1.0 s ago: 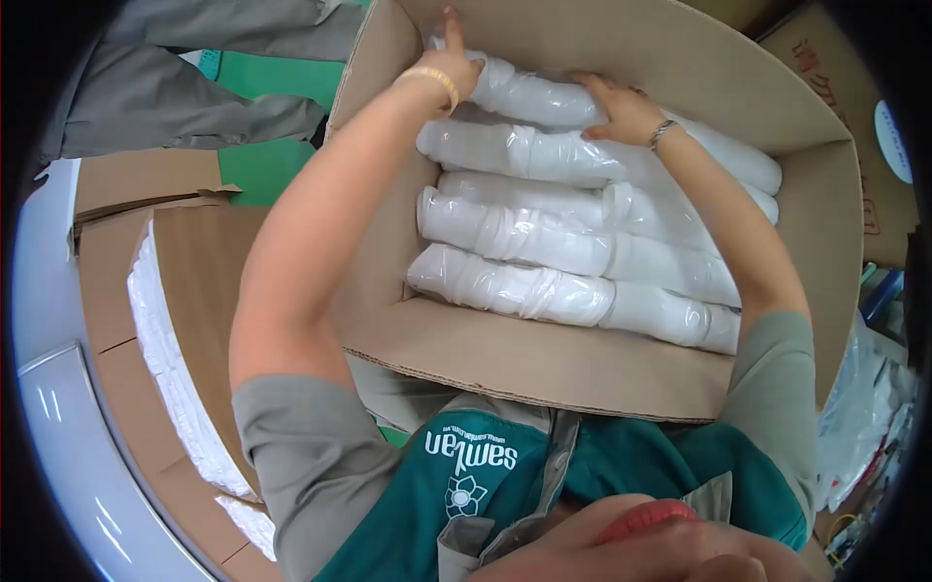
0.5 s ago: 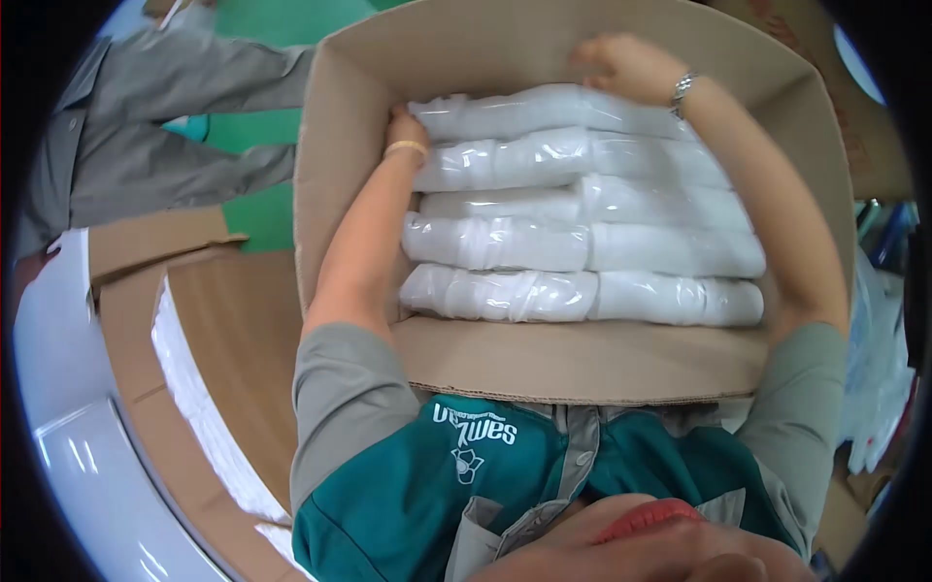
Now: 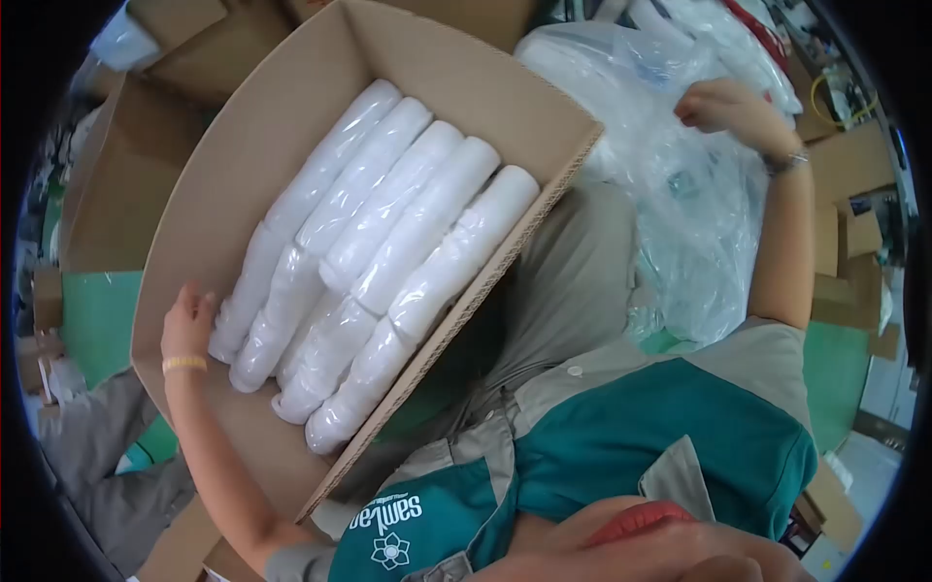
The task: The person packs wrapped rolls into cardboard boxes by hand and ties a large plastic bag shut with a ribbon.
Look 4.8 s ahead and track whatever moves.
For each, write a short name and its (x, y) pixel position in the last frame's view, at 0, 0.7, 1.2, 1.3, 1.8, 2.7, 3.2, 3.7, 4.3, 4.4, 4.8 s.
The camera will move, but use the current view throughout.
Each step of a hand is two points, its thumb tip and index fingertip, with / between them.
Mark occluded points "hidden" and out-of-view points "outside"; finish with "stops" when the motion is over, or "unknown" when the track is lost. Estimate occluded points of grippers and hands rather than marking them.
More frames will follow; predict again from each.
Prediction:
white plastic-wrapped roll: hidden hidden (246, 366) (226, 400) (191, 413) (253, 352) (289, 312) (600, 188) (551, 142) stops
large clear plastic bag of rolls: (626, 124) (605, 107) (264, 373) (260, 387) (253, 402) stops
left hand: (268, 458)/(249, 435) (280, 465)/(258, 441) (310, 508)/(287, 492) (308, 514)/(285, 499) (200, 472)/(165, 469) (236, 383)/(228, 383) (232, 373)/(231, 370) (261, 384)/(242, 348) (289, 429)/(266, 395) (291, 430)/(267, 397) (292, 437)/(268, 403)
right hand: (600, 107)/(597, 105) (714, 44)/(702, 36) (86, 239)/(91, 190) (144, 293)/(144, 275) (213, 374)/(214, 371) (276, 299)/(258, 304) (265, 41)/(282, 53) (689, 61)/(685, 49) (569, 122)/(565, 116) (570, 133)/(565, 124) (692, 50)/(678, 43)

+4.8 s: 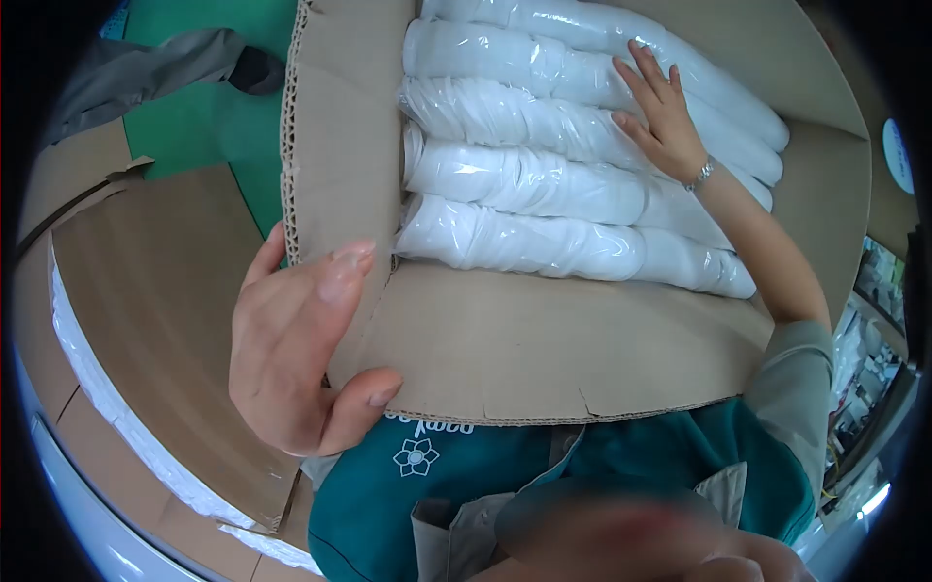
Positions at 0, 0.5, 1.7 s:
left hand: (280, 382)/(261, 344) (260, 398)/(239, 360) (254, 477)/(236, 461)

